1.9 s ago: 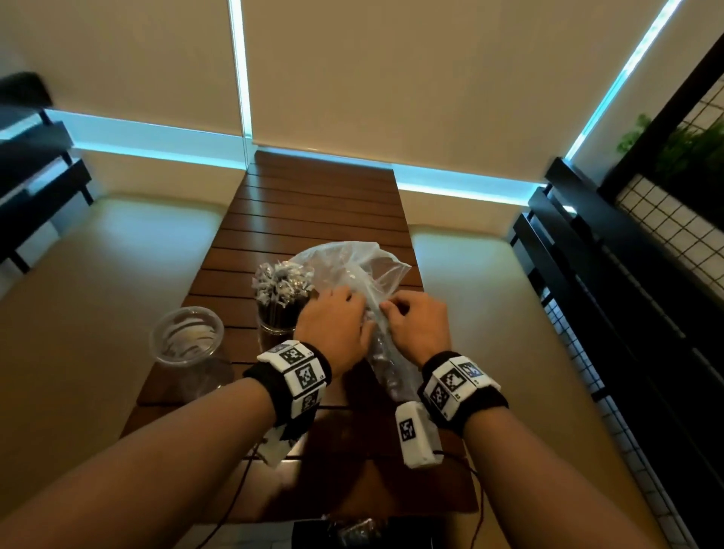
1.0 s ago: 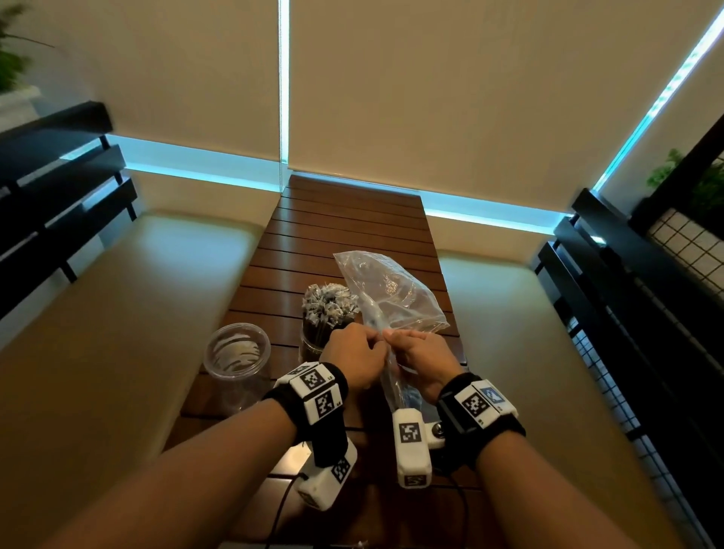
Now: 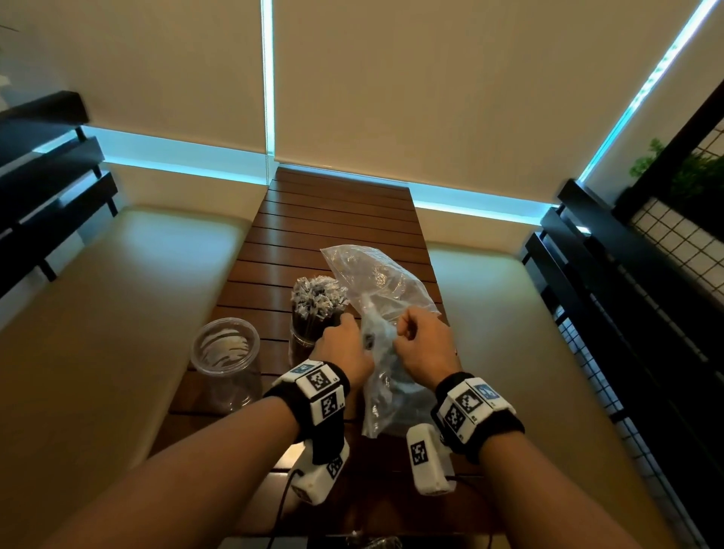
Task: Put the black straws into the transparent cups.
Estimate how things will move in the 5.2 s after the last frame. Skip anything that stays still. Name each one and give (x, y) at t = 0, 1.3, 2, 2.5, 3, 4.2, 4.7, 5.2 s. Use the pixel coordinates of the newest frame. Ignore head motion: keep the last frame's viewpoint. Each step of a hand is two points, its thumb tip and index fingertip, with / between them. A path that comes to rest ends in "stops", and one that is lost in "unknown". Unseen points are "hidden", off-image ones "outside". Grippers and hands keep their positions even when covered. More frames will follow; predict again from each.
clear plastic bag of black straws: (388, 374) (402, 371) (379, 366) (378, 383) (363, 401) (384, 385) (400, 355) (405, 391)
bunch of wrapped black straws: hidden hidden hidden hidden hidden hidden (428, 318) (407, 264)
left hand: (377, 349)/(354, 337) (386, 307)/(400, 300) (389, 304)/(400, 292) (397, 335)/(407, 321) (383, 339)/(402, 329) (375, 414)/(395, 329) (380, 357)/(373, 333) (379, 332)/(383, 335)
right hand: (407, 337)/(403, 339) (387, 329)/(379, 318) (384, 334)/(393, 331) (389, 342)/(389, 344) (380, 366)/(383, 358) (381, 425)/(382, 362) (458, 329)/(455, 315) (417, 296)/(428, 284)

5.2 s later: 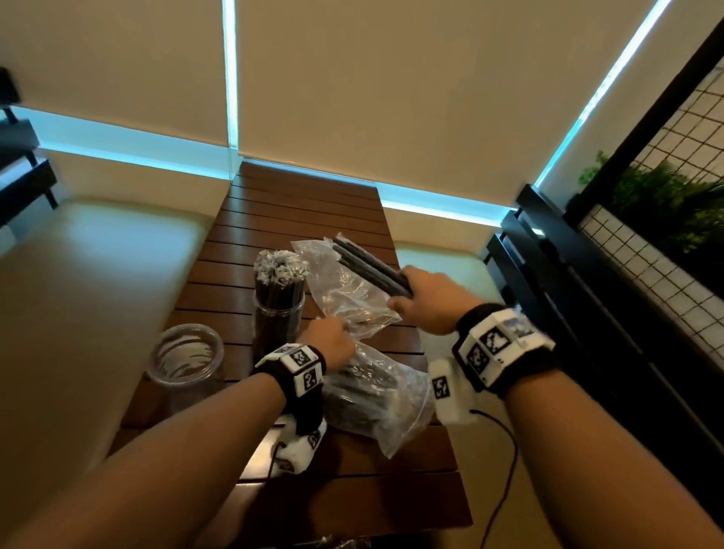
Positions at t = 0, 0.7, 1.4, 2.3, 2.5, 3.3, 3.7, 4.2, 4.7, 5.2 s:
clear plastic bag of black straws: (373, 394) (368, 375) (368, 375) (368, 375) (368, 375) (358, 379) (358, 365) (326, 368) (342, 367) (357, 381)
transparent plastic cup: (189, 367) (184, 373) (180, 377) (232, 376) stops
bunch of wrapped black straws: (376, 269) (252, 282) (262, 280) (238, 336) (228, 345) (242, 351) stops
left hand: (347, 336)/(351, 338) (297, 257)/(271, 260) (159, 345)/(129, 360) (210, 346)/(208, 366) (212, 344)/(202, 363) (369, 412)/(346, 396) (366, 380)/(364, 387) (362, 391)/(366, 390) (344, 376)/(345, 378) (345, 376)/(342, 378)
right hand: (385, 300)/(395, 289) (243, 329)/(245, 337) (231, 276)/(257, 310) (227, 345)/(255, 320) (223, 344)/(264, 310) (399, 385)/(395, 390) (380, 381)/(370, 383) (374, 404)/(376, 405) (345, 387)/(339, 373) (432, 339)/(438, 333)

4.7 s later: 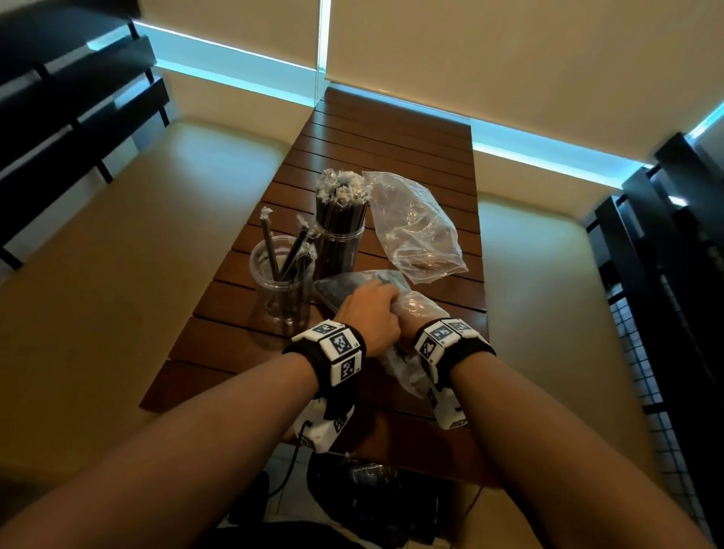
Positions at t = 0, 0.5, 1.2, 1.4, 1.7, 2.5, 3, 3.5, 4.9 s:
clear plastic bag of black straws: (390, 300) (404, 316) (354, 337) (354, 337) (354, 337) (354, 337) (354, 337) (354, 337) (370, 337)
transparent plastic cup: (283, 283) (283, 283) (283, 283) (283, 283) (283, 283) (271, 286) (265, 292) hidden (280, 290)
bunch of wrapped black straws: hidden (451, 285) (326, 200) (312, 184) (315, 161) (278, 237) (264, 256) hidden (284, 252)
left hand: (391, 309)/(392, 312) (394, 312)/(391, 313) (361, 186)/(359, 206) (352, 173)/(336, 192) (367, 170)/(361, 166) (263, 260)/(261, 243) (260, 256)/(262, 250) (300, 237)/(293, 233) (378, 306)/(391, 295)
right hand: (393, 324)/(390, 310) (498, 286)/(508, 279) (325, 276)/(326, 250) (385, 68)/(376, 88) (253, 56)/(285, 106) (284, 169)/(292, 183) (262, 234)/(274, 206) (332, 210)/(334, 219) unknown

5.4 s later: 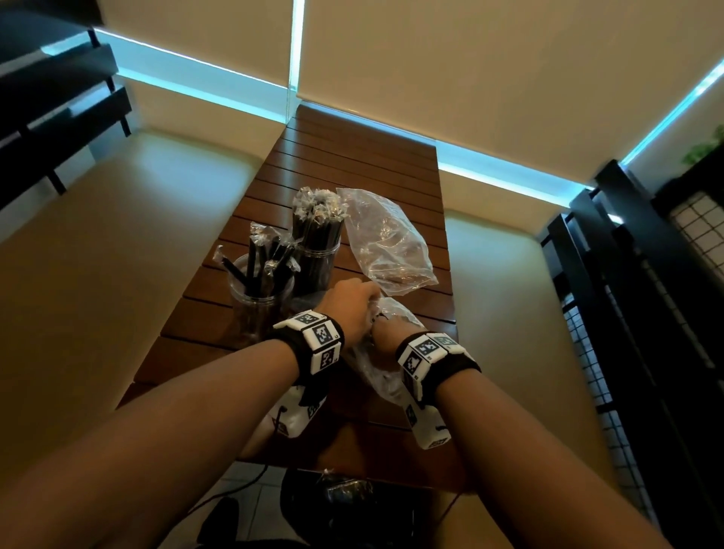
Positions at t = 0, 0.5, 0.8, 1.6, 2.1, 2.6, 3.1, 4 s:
clear plastic bag of black straws: (371, 349) (388, 339) (380, 345) (335, 361) stops
bunch of wrapped black straws: hidden (418, 307) (439, 232) (297, 187) (250, 149) (241, 234) (270, 264) (254, 257)
left hand: (374, 303)/(376, 300) (371, 293)/(367, 297) (367, 309)/(360, 310) (299, 109)/(241, 39) (282, 113)/(247, 63) (259, 213)/(244, 184) (266, 290)/(264, 228) (242, 281)/(229, 265)
right hand: (373, 349)/(374, 334) (451, 297)/(465, 294) (483, 229)/(502, 227) (293, 242)/(301, 238) (215, 170)/(230, 163) (224, 259)/(250, 229) (266, 293)/(299, 231) (246, 261)/(283, 226)

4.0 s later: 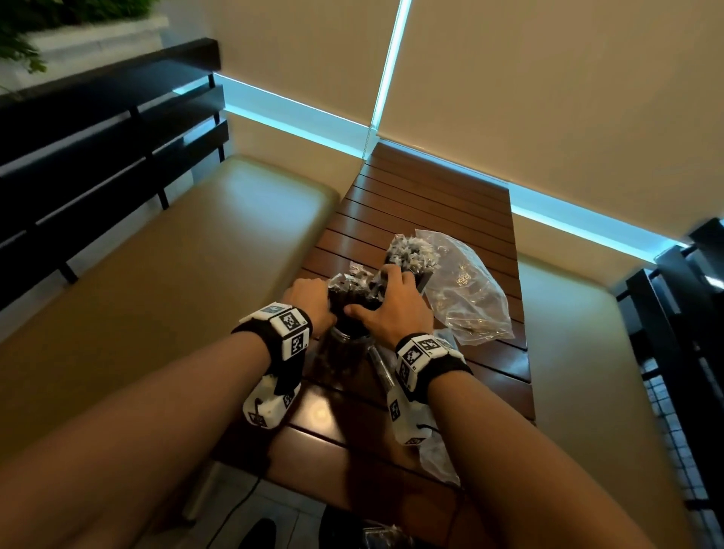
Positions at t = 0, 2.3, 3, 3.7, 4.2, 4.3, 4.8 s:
clear plastic bag of black straws: (416, 413) (450, 400) (476, 388) (454, 461) stops
bunch of wrapped black straws: hidden hidden (514, 356) (434, 257) (402, 243) (401, 248) (399, 221)
left hand: (333, 320)/(322, 302) (441, 379)/(449, 376) (424, 347)/(419, 352) (432, 217)/(397, 178) (439, 182)/(416, 82) (437, 174)/(435, 155) (449, 202)/(430, 201)
right hand: (346, 305)/(381, 273) (428, 398)/(424, 384) (565, 375)/(557, 354) (426, 307)/(431, 291) (382, 286)/(397, 288) (378, 286)/(396, 286) (377, 243)/(382, 246)

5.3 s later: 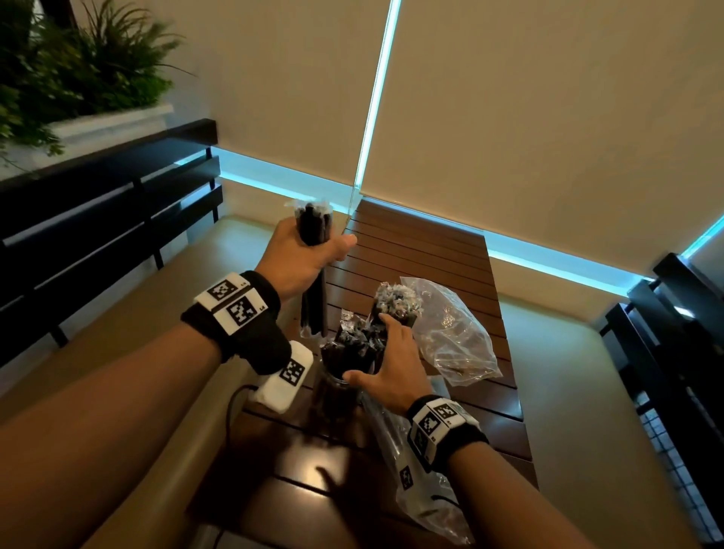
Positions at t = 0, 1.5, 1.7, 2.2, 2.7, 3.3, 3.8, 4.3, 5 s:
clear plastic bag of black straws: (413, 464) (413, 464) (413, 464) (430, 443) (463, 471) (445, 461) (436, 434) (443, 431) (411, 464)
transparent plastic cup: (340, 387) (358, 384) (353, 393) (357, 393) stops
bunch of wrapped black straws: hidden hidden hidden hidden hidden hidden hidden (492, 362) (372, 301)
left hand: (353, 234)/(336, 249) (382, 329)/(371, 318) (384, 340)/(374, 315) (429, 372)/(419, 361) (445, 460)/(452, 448) (430, 408)/(451, 403) (427, 396)/(439, 387) (407, 392)/(406, 396) (384, 213)/(380, 227)
right hand: (342, 373)/(380, 313) (338, 369)/(371, 324) (346, 373)/(368, 346) (432, 404)/(438, 412) (463, 491)/(459, 492) (425, 433)/(418, 413) (436, 448)/(438, 427) (529, 393)/(531, 378) (364, 332)/(375, 334)

